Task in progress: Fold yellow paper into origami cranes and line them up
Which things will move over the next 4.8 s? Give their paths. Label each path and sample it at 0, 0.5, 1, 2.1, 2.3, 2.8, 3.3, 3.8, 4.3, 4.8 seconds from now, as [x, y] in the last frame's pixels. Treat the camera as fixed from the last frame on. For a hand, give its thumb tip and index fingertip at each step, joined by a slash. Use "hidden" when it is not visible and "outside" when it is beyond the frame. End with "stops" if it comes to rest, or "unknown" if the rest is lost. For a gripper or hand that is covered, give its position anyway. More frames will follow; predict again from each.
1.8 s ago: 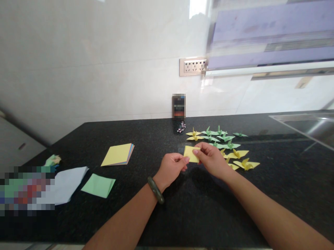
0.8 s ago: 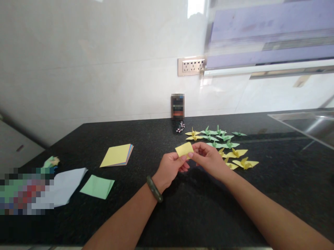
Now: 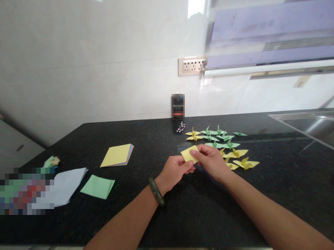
yellow folded origami paper: [190, 155] [194, 168] [185, 158] stops
left hand: [196, 162]/[195, 165] [197, 164]/[193, 166] [184, 151]/[183, 153] [183, 150]/[185, 151] [182, 150]/[184, 152] [188, 154]/[188, 156] [187, 153]/[189, 158] [183, 152]/[187, 155] stops
right hand: [191, 151]/[194, 157] [190, 153]/[196, 164] [189, 154]/[191, 151] [191, 155]/[185, 153] [191, 155]/[184, 151] [193, 152]/[187, 149] [191, 154]/[187, 153] [191, 157]/[184, 156] [190, 160]/[181, 159] [190, 157]/[185, 156]

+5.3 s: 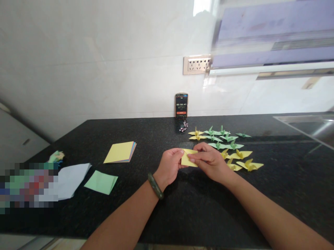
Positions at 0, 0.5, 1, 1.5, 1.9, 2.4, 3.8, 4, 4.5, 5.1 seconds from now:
yellow folded origami paper: [189, 158] [188, 160] [187, 160] [188, 159] [192, 156] [194, 163] [186, 151] [186, 151] [187, 151] [191, 150]
left hand: [186, 151]/[189, 153] [187, 149]/[189, 155] [188, 151]/[187, 155] [187, 151]/[188, 156] [189, 153]/[188, 157] [195, 160]/[192, 165] [187, 151]/[188, 154] [186, 151]/[187, 153] [188, 152]/[189, 153] [193, 158]/[196, 150]
right hand: [192, 159]/[186, 159] [191, 161]/[186, 163] [191, 162]/[186, 163] [189, 158]/[195, 164] [194, 150]/[196, 156] [194, 155]/[195, 161] [195, 154]/[193, 155] [194, 154]/[193, 156] [196, 155]/[190, 157] [196, 150]/[196, 153]

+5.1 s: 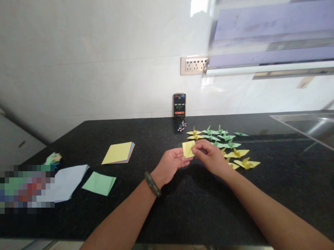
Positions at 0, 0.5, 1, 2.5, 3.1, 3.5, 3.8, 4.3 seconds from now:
yellow folded origami paper: [189, 149] [188, 152] [188, 152] [194, 154] [195, 155] [193, 156] [192, 154] [194, 158]
left hand: [191, 157]/[194, 150] [185, 151]/[191, 156] [190, 160]/[192, 163] [185, 147]/[190, 159] [194, 165]/[198, 163] [193, 160]/[192, 166] [192, 158]/[190, 165] [194, 161]/[191, 168]
right hand: [194, 150]/[194, 152] [193, 152]/[193, 155] [193, 152]/[195, 156] [193, 150]/[199, 156] [193, 151]/[198, 156] [193, 152]/[197, 157] [187, 157]/[190, 160] [190, 155]/[194, 157]

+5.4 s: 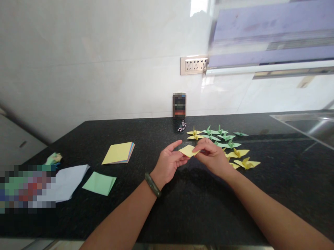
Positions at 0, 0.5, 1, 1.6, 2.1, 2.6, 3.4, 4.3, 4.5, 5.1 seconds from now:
left hand: [184, 152]/[183, 143] [181, 150]/[181, 150] [186, 154]/[190, 148] [189, 153]/[192, 153] [192, 159]/[192, 157] [193, 157]/[192, 158] [194, 157]/[191, 163] [186, 151]/[185, 152] [186, 151]/[185, 153] [186, 150]/[189, 149]
right hand: [195, 152]/[194, 153] [193, 158]/[187, 153] [194, 153]/[190, 153] [193, 151]/[192, 153] [193, 151]/[193, 154] [192, 152]/[194, 145] [190, 157]/[189, 145] [187, 158]/[187, 156] [187, 158]/[187, 155] [186, 157]/[185, 158]

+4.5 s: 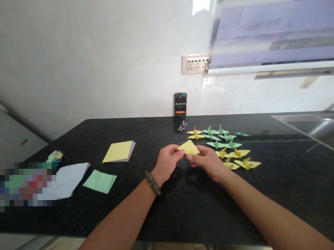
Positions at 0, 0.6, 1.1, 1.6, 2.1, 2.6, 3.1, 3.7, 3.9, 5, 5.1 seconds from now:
yellow folded origami paper: [189, 148] [190, 151] [190, 155] [188, 153] [188, 156] [187, 157] [187, 159] stops
right hand: [187, 157]/[187, 155] [186, 156]/[185, 157] [192, 151]/[191, 150] [193, 151]/[192, 151] [194, 155]/[186, 153] [194, 156]/[185, 154] [193, 158]/[185, 157] [189, 152]/[191, 157] [187, 156]/[191, 161] [187, 159]/[195, 167] [187, 159]/[195, 167]

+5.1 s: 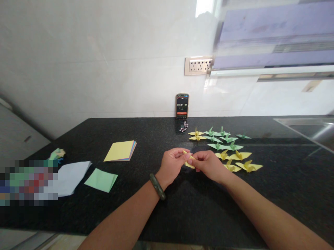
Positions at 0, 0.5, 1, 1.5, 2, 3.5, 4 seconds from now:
yellow folded origami paper: [189, 160] [189, 162] [189, 160] [189, 160] [188, 161] [191, 153] [191, 157]
left hand: [192, 155]/[191, 153] [189, 153]/[191, 156] [178, 142]/[190, 150] [180, 144]/[190, 152] [187, 150]/[186, 156] [191, 154]/[190, 152] [191, 155]/[188, 153]
right hand: [188, 160]/[196, 168] [187, 161]/[196, 169] [189, 161]/[196, 169] [188, 162]/[194, 168] [188, 160]/[194, 168] [192, 152]/[193, 157] [192, 154]/[191, 153]

